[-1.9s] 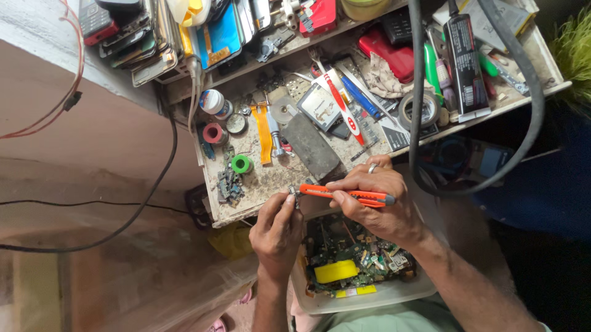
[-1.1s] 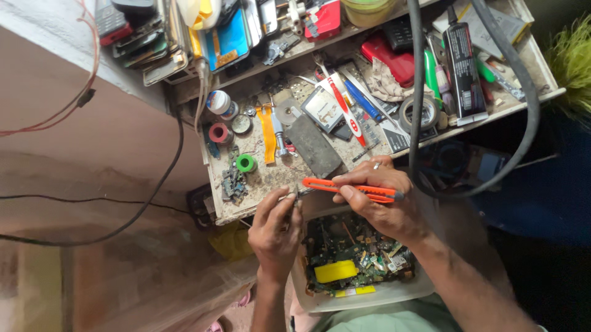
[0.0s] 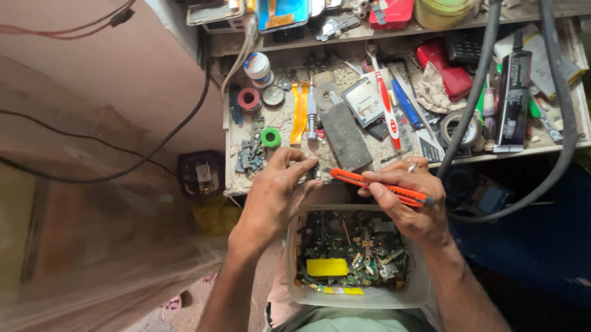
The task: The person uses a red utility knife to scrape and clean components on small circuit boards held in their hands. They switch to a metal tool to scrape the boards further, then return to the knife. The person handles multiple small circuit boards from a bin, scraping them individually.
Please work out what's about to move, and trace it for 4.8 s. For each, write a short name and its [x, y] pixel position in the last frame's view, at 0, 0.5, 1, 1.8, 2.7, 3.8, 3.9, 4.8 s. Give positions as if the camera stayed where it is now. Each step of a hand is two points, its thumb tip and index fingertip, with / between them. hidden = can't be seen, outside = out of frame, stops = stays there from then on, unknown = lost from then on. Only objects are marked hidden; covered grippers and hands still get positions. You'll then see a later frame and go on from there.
right hand: [375, 186]/[368, 176] [376, 188]/[371, 179] [374, 190]/[370, 180] [375, 190]/[370, 182] [374, 191]/[368, 185] [375, 194]/[369, 178] [379, 198]/[372, 183] [372, 204]/[367, 189]

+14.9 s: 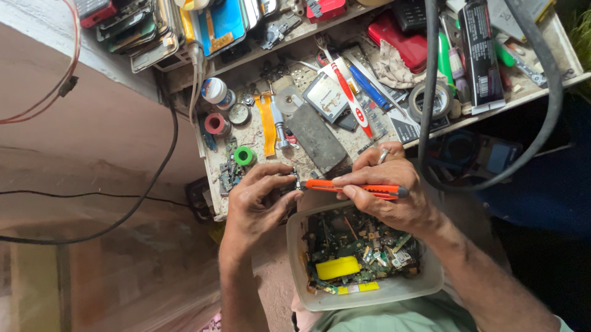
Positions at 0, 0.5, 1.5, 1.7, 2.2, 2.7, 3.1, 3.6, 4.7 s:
right hand: [347, 192]/[337, 180] [347, 192]/[337, 180] [348, 196]/[339, 184] [350, 199]/[340, 186] [350, 200]/[339, 188] [350, 200]/[339, 187] [350, 200]/[339, 187] [360, 190]/[349, 179] [353, 192]/[342, 181]

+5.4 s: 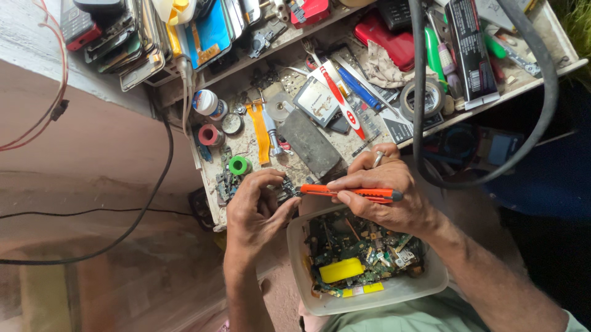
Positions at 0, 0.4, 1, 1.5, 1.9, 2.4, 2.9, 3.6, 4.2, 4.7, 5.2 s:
small circuit board: [288, 190] [288, 190] [289, 189] [289, 189] [288, 190] [289, 189] [288, 190] [278, 196] [287, 190] stops
left hand: [297, 199]/[279, 180] [297, 199]/[278, 181] [297, 198]/[278, 181] [298, 199]/[278, 181] [296, 199]/[278, 182] [297, 199]/[278, 182] [298, 200]/[276, 180] [282, 190]/[276, 179] [295, 202]/[283, 181] stops
right hand: [344, 199]/[333, 188] [344, 198]/[333, 188] [343, 196]/[334, 186] [344, 196]/[333, 185] [343, 197]/[333, 185] [342, 195]/[333, 184] [342, 196]/[332, 185] [346, 191]/[338, 184] [341, 189]/[335, 181] [336, 188]/[329, 177] [336, 186]/[329, 176]

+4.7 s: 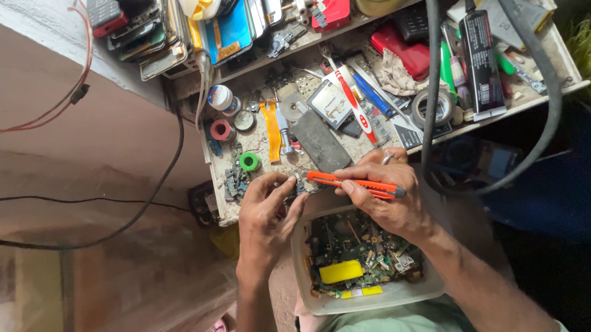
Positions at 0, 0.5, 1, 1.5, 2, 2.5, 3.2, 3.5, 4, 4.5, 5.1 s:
small circuit board: [296, 186] [297, 184] [302, 194] [307, 189] stops
left hand: [304, 197]/[294, 178] [306, 198]/[294, 178] [306, 199]/[299, 192] [311, 199]/[303, 193] stops

